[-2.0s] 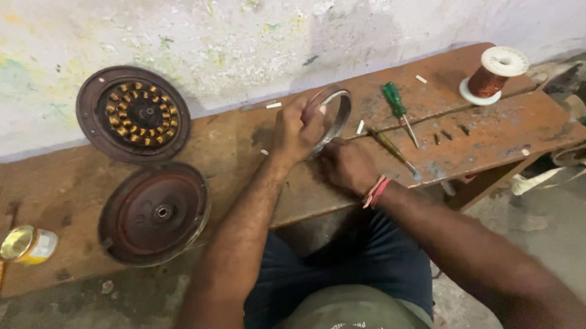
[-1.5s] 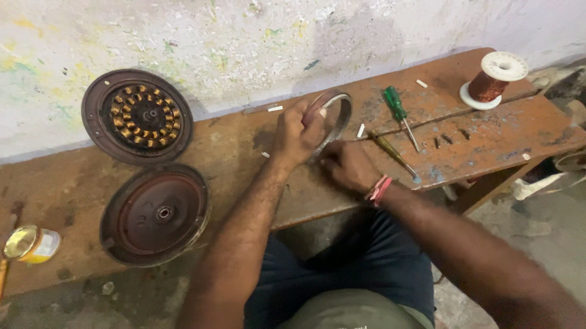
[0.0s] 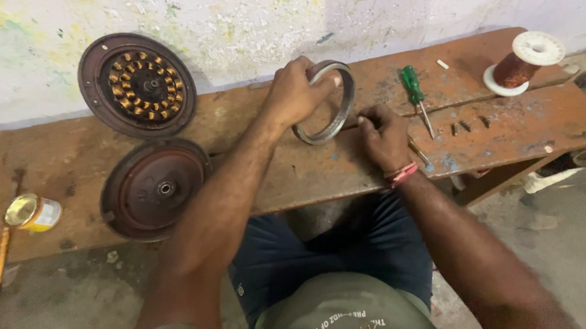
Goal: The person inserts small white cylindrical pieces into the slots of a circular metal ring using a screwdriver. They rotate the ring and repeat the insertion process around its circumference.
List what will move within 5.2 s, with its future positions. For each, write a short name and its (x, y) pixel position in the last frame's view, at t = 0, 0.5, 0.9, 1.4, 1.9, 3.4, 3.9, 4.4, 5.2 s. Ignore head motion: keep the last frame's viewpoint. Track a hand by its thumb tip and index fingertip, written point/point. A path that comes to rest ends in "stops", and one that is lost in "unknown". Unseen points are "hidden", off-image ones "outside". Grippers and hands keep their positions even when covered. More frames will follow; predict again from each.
circular metal ring: (323, 102) (330, 97) (334, 99) stops
left hand: (335, 81)/(315, 81) (321, 83)/(316, 91) (318, 89)/(314, 99) (316, 92)/(313, 102) (316, 92)/(318, 98) (319, 92)/(321, 100) (320, 93)/(323, 95) (317, 92)/(321, 92) (319, 93)/(317, 103)
right hand: (363, 119)/(363, 114) (354, 126)/(356, 118) (335, 138)/(332, 134) (327, 143)/(324, 137) (328, 143)/(327, 137) (340, 139)/(340, 131) (339, 140)/(343, 129) (336, 136)/(334, 129) (343, 136)/(340, 127)

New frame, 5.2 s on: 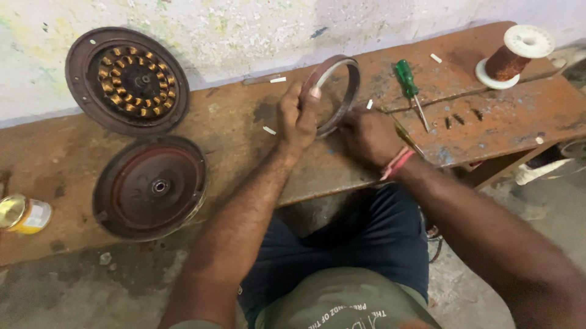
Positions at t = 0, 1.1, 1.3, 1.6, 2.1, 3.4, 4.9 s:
circular metal ring: (332, 96) (325, 94) (323, 96) stops
small dark piece of sandpaper: hidden (379, 124) (373, 118) (353, 117) (348, 110) (332, 131) hidden
left hand: (316, 87)/(313, 98) (306, 91)/(308, 100) (305, 92)/(308, 98) (306, 93)/(310, 96) (305, 95)/(309, 100) (303, 92)/(307, 98) (309, 96)/(306, 99)
right hand: (340, 131)/(337, 122) (377, 133)/(368, 116) (377, 116)/(375, 101) (351, 125)/(353, 92) (350, 115)/(341, 113) (335, 136)/(335, 126) (335, 139)/(328, 124)

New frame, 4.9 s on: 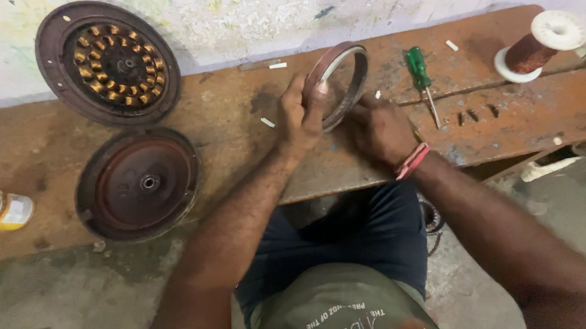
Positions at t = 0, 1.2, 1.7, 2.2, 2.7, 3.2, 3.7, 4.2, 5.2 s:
circular metal ring: (336, 87) (336, 87) (337, 86) (336, 87) (340, 90) (361, 87) (343, 86) (326, 83) (337, 86)
small dark piece of sandpaper: hidden hidden hidden hidden hidden hidden hidden (341, 117) (330, 128)
left hand: (323, 86)/(318, 88) (322, 86)/(318, 86) (322, 87)/(321, 86) (323, 86)/(320, 91) (324, 91)/(324, 88) (381, 68)/(368, 37) (341, 67)/(325, 81) (307, 76)/(306, 72) (323, 86)/(320, 81)
right hand: (348, 134)/(341, 116) (334, 135)/(332, 120) (343, 134)/(335, 117) (346, 136)/(337, 117) (352, 136)/(338, 117) (352, 129)/(345, 120) (356, 122)/(353, 114) (344, 126)/(340, 116) (334, 138)/(326, 128)

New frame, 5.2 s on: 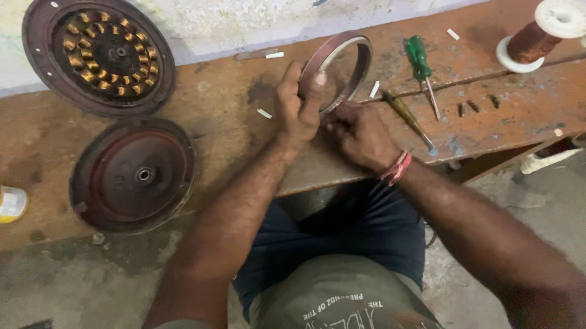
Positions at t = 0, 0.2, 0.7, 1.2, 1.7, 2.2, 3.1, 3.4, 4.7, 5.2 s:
right hand: (333, 130)/(325, 120) (343, 125)/(338, 109) (334, 129)/(327, 119) (342, 123)/(337, 115) (340, 123)/(335, 115) (339, 126)/(332, 114) (335, 125)/(331, 115) (334, 125)/(332, 116) (329, 126)/(327, 122) (332, 126)/(328, 119)

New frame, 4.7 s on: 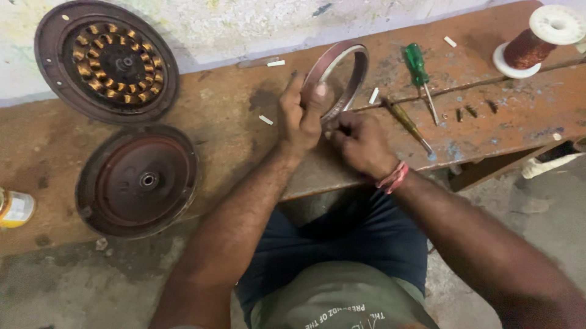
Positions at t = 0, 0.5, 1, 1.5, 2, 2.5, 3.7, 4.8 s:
small dark piece of sandpaper: (331, 129) (333, 129) hidden hidden hidden hidden (369, 113) hidden
left hand: (322, 88)/(322, 81) (323, 87)/(321, 81) (322, 87)/(320, 77) (322, 88)/(320, 84) (322, 88)/(320, 83) (321, 88)/(319, 82) (335, 67)/(330, 63) (333, 79)/(327, 83)
right hand: (329, 134)/(328, 129) (333, 133)/(328, 127) (334, 134)/(330, 127) (332, 135)/(331, 128) (338, 134)/(333, 123) (337, 135)/(332, 124) (373, 121)/(374, 113) (333, 137)/(333, 128)

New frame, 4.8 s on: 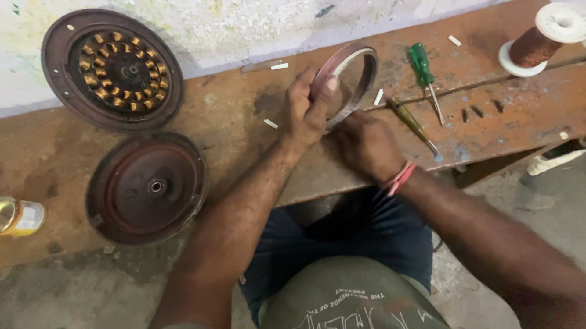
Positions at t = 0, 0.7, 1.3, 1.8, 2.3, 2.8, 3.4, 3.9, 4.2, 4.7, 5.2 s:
small dark piece of sandpaper: hidden (333, 129) hidden hidden hidden (332, 129) (332, 128) (331, 127) (331, 127) (352, 117) (371, 107)
left hand: (335, 79)/(328, 83) (332, 83)/(330, 80) (327, 81)/(329, 77) (333, 84)/(332, 82) (333, 84)/(333, 85) (328, 84)/(328, 83) (329, 86)/(328, 84) (326, 85)/(328, 79) (325, 82)/(326, 85) (326, 85)/(328, 83) (355, 57)/(334, 55)
right hand: (336, 137)/(335, 128) (335, 135)/(333, 128) (339, 136)/(336, 126) (335, 136)/(334, 127) (334, 137)/(332, 128) (331, 136)/(331, 132) (340, 134)/(335, 124) (339, 133)/(338, 122) (334, 134)/(327, 128) (324, 157)/(321, 150) (376, 112)/(377, 110)

